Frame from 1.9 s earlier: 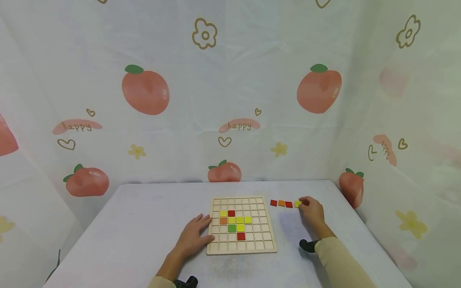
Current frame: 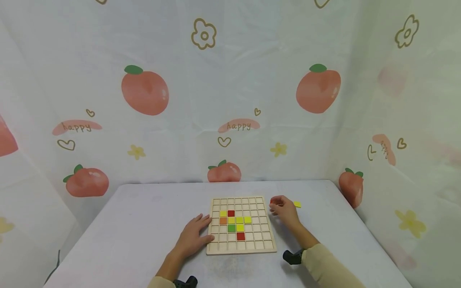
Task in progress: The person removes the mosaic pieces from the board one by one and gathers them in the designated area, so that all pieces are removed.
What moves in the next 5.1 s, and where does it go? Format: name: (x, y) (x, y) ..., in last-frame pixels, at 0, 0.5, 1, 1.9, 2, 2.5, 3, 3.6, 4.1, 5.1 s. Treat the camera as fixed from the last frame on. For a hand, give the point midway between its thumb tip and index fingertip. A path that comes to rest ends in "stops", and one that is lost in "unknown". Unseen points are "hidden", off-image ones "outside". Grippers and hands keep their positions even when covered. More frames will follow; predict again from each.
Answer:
yellow square tile: (248, 220) (248, 220) (248, 220) (248, 220) (248, 220) (247, 219) (248, 218) (255, 213) (264, 210) (274, 210)
right hand: (270, 204) (255, 210) (247, 216) (245, 223) (245, 223) (245, 221) (245, 220) (254, 214) (263, 210) (273, 212)

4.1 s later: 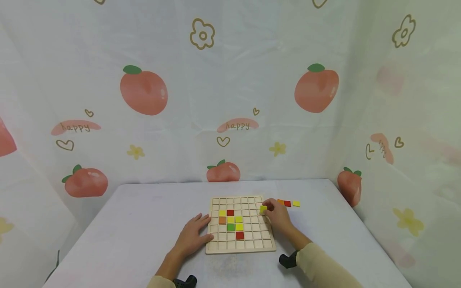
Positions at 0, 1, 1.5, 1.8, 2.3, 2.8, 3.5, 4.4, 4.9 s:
yellow square tile: (263, 209) (272, 209) stops
right hand: (262, 209) (272, 211) (274, 209) (271, 205) (259, 205) (244, 211) (237, 219) stops

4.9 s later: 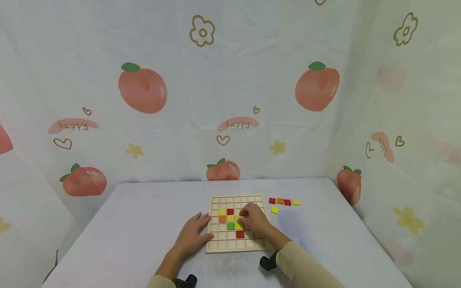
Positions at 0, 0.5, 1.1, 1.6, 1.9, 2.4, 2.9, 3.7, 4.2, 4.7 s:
yellow square tile: (238, 218) (239, 218) (241, 217) (251, 212) (258, 210) (268, 209) (277, 209) (284, 211) stops
right hand: (236, 220) (237, 219) (239, 218) (250, 213) (257, 210) (268, 210) (278, 210) (284, 212) (284, 211) (283, 207)

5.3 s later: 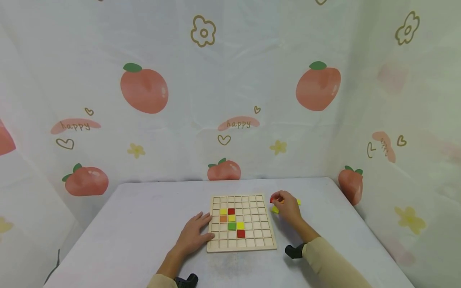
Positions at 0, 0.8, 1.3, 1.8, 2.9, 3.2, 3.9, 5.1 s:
yellow square tile: (241, 226) (241, 226) (241, 226) (241, 226) (240, 226) (240, 225) (242, 224) (262, 212)
right hand: (271, 201) (256, 209) (246, 220) (240, 226) (240, 227) (238, 227) (238, 226) (260, 213)

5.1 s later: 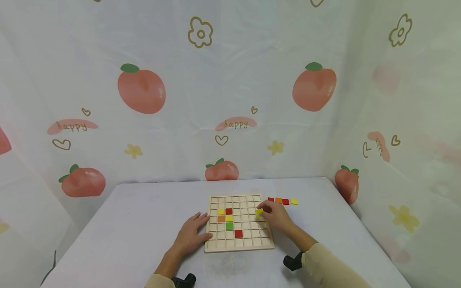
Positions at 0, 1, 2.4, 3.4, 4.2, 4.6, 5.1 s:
yellow square tile: (259, 212) (281, 206) (290, 211) hidden (291, 212) stops
right hand: (258, 213) (280, 207) (291, 212) (280, 210) (258, 214) (250, 219) (244, 225)

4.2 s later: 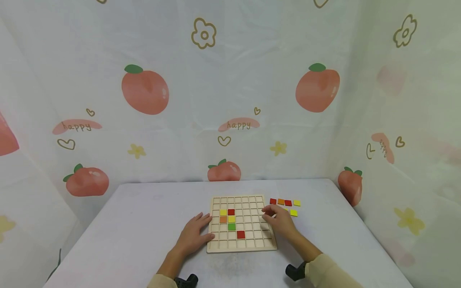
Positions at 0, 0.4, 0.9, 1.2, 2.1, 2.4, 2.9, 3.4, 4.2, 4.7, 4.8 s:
red square tile: (241, 234) (241, 234) (241, 234) (241, 234) (240, 234) (241, 234) (241, 234) (242, 233) (250, 227) (262, 218) (265, 217)
right hand: (261, 215) (252, 220) (247, 226) (243, 229) (240, 237) (240, 235) (239, 235) (239, 234) (249, 227) (260, 219) (264, 217)

